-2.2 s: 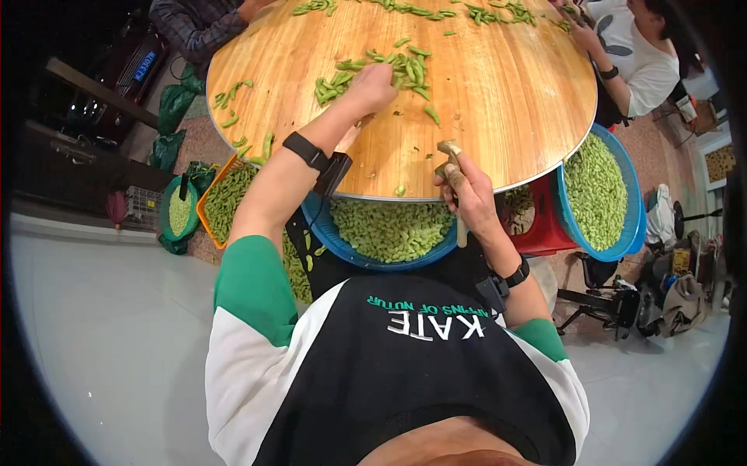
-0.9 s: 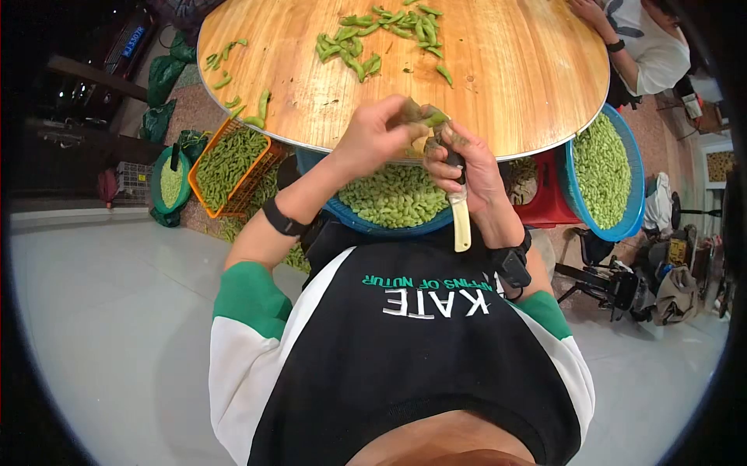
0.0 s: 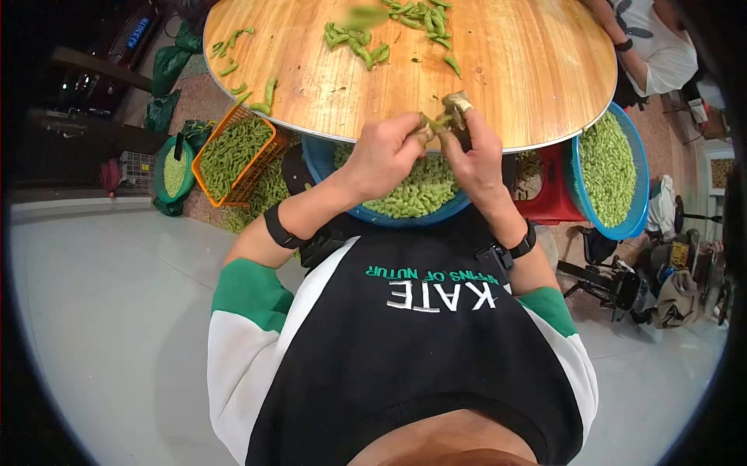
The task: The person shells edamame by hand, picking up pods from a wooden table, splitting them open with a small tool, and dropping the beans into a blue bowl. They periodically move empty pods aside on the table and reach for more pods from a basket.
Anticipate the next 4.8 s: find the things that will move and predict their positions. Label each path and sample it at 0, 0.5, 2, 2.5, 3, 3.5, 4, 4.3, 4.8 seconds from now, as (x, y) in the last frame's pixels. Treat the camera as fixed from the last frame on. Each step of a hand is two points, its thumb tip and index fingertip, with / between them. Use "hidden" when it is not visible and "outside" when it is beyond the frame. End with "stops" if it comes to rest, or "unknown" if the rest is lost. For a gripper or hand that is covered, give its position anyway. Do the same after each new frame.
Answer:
small knife with cream handle: (462, 136) (454, 156) (489, 152) (493, 148) (494, 151) (458, 189) (453, 196) (459, 195) (463, 175)
green edamame pod: (438, 123) (423, 149) hidden hidden hidden hidden hidden hidden hidden
green edamame pod: (453, 64) (453, 64) (453, 64) (461, 67) (473, 76) (440, 117) (422, 126) (429, 136) (418, 152)
left hand: (424, 133)/(422, 137) (410, 155)/(414, 159) (412, 154)/(418, 147) (451, 75)/(453, 72) (460, 80)/(468, 71) (434, 124)/(435, 116) (415, 133)/(416, 135) (421, 136)/(425, 136) (409, 158)/(412, 153)
right hand: (444, 130)/(450, 106) (435, 160)/(439, 145) (465, 144)/(466, 130) (494, 96)/(484, 84) (497, 94)/(487, 81) (448, 139)/(431, 130) (440, 142)/(422, 118) (446, 151)/(426, 132) (423, 155)/(418, 143)

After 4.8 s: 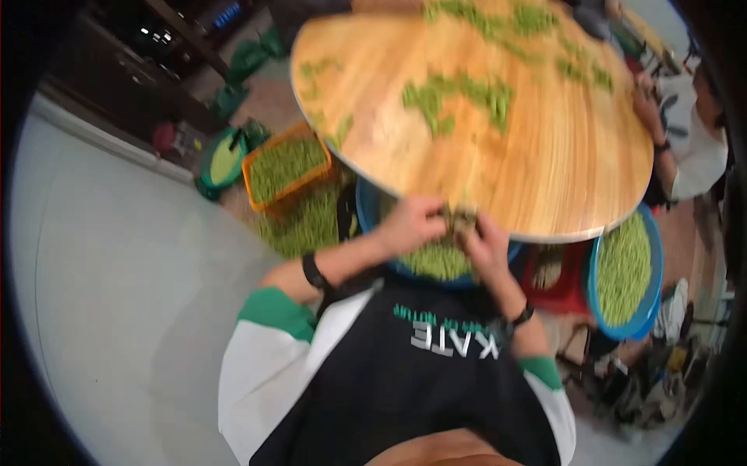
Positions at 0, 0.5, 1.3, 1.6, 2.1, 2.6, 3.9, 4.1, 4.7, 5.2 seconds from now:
small knife with cream handle: (488, 250) (495, 235) (513, 239) (514, 238) (512, 242) (503, 243) (482, 249) (488, 254) (475, 254) (497, 211)
green edamame pod: (456, 221) (372, 180) hidden hidden hidden hidden hidden hidden hidden hidden
green edamame pod: hidden hidden hidden hidden hidden (486, 133) (480, 182) (480, 188) (472, 187) (479, 191)
left hand: (448, 225)/(451, 221) (366, 184)/(366, 179) (437, 222)/(447, 222) (484, 112)/(485, 107) (461, 99)/(461, 92) (490, 136)/(487, 137) (467, 188)/(473, 189) (465, 186)/(479, 186) (452, 196)/(453, 192) (462, 205)/(460, 200)
right hand: (460, 225)/(458, 214) (483, 215)/(482, 198) (526, 191)/(521, 181) (527, 196)/(523, 183) (526, 194)/(519, 179) (519, 195)/(514, 175) (492, 198)/(477, 190) (496, 202)/(480, 199) (484, 200)/(470, 189) (481, 200)/(494, 177)

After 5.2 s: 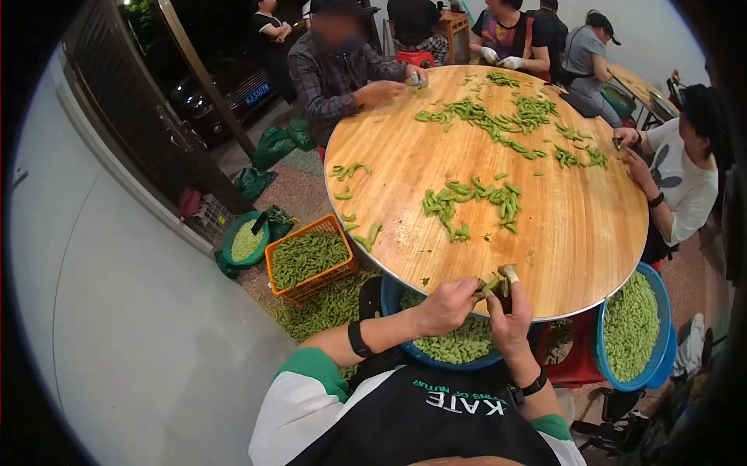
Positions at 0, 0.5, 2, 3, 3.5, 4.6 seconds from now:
small knife with cream handle: (505, 299) (494, 306) (496, 336) (487, 332) (488, 341) (478, 316)
green edamame pod: (490, 285) (478, 297) hidden hidden hidden hidden
green edamame pod: hidden hidden (460, 231) (483, 276) (481, 281) (457, 315)
left hand: (477, 298)/(475, 294) (465, 306)/(465, 302) (455, 233)/(453, 228) (472, 280)/(473, 282) (470, 286)/(469, 279) (436, 318)/(433, 317)
right hand: (492, 292)/(502, 273) (485, 306)/(490, 289) (494, 303)/(488, 286) (491, 290)/(480, 284) (494, 290)/(485, 286) (471, 315)/(473, 304)

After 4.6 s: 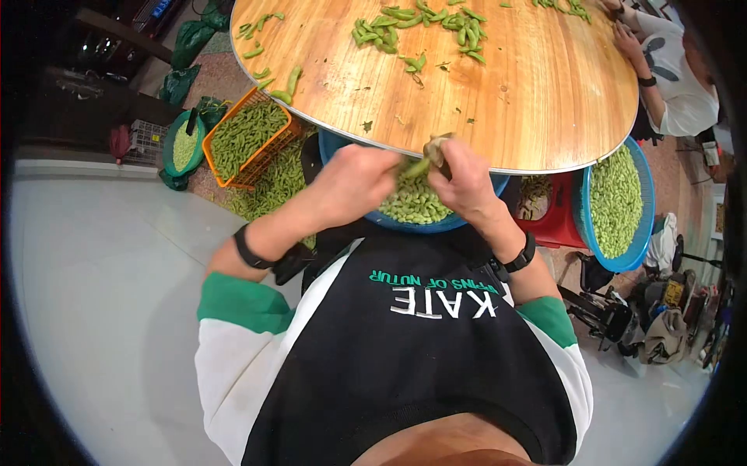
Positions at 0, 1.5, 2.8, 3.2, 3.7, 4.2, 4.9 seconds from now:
small knife with cream handle: (445, 169) (473, 186) (477, 165) (506, 182) (492, 184) (476, 188) (465, 205)
green edamame pod: (419, 63) (451, 103) (453, 146) hidden hidden hidden hidden
green edamame pod: (407, 61) (407, 61) (407, 61) (407, 61) (419, 63) (451, 135) (452, 140)
left hand: (387, 176)/(383, 174) (445, 104)/(445, 101) (444, 148)/(448, 150) (348, 147)/(344, 147) (412, 70)/(403, 63) (446, 146)/(447, 146) (442, 141)/(441, 122)
right hand: (435, 167)/(436, 153) (472, 130)/(458, 112) (456, 159)/(460, 136) (486, 170)/(486, 150) (481, 146)/(477, 129) (453, 140)/(453, 135) (463, 153)/(446, 134)

